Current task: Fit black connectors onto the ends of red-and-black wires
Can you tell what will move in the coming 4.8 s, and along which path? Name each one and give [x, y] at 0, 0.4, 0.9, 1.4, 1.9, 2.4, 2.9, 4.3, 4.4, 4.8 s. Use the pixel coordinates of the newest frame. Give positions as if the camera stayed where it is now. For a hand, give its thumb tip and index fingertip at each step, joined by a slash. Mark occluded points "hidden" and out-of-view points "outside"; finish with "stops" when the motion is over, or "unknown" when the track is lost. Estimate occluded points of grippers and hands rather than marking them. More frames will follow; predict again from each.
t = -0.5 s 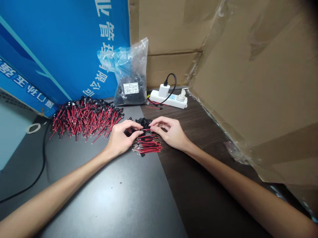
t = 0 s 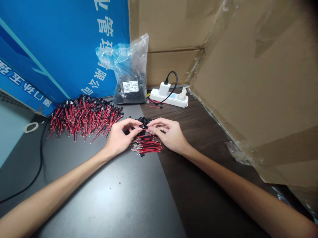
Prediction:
red-and-black wire: [143, 129] [142, 130] [141, 130] [142, 130] [142, 130] [142, 131] [121, 119] hidden hidden hidden
small black connector: [147, 128] [146, 129] [146, 129] [146, 129] [146, 130] [146, 129] [128, 117] hidden hidden hidden
left hand: [143, 129]/[143, 126] [144, 130]/[145, 129] [145, 132]/[145, 131] [145, 131]/[145, 128] [145, 131]/[145, 131] [144, 132]/[146, 134] [128, 119]/[126, 116] [138, 125]/[137, 122] stops
right hand: [147, 128]/[147, 127] [147, 130]/[147, 122] [146, 132]/[147, 123] [147, 130]/[148, 122] [146, 132]/[148, 123] [144, 133]/[148, 126] [148, 129]/[151, 120] [155, 118]/[158, 116] stops

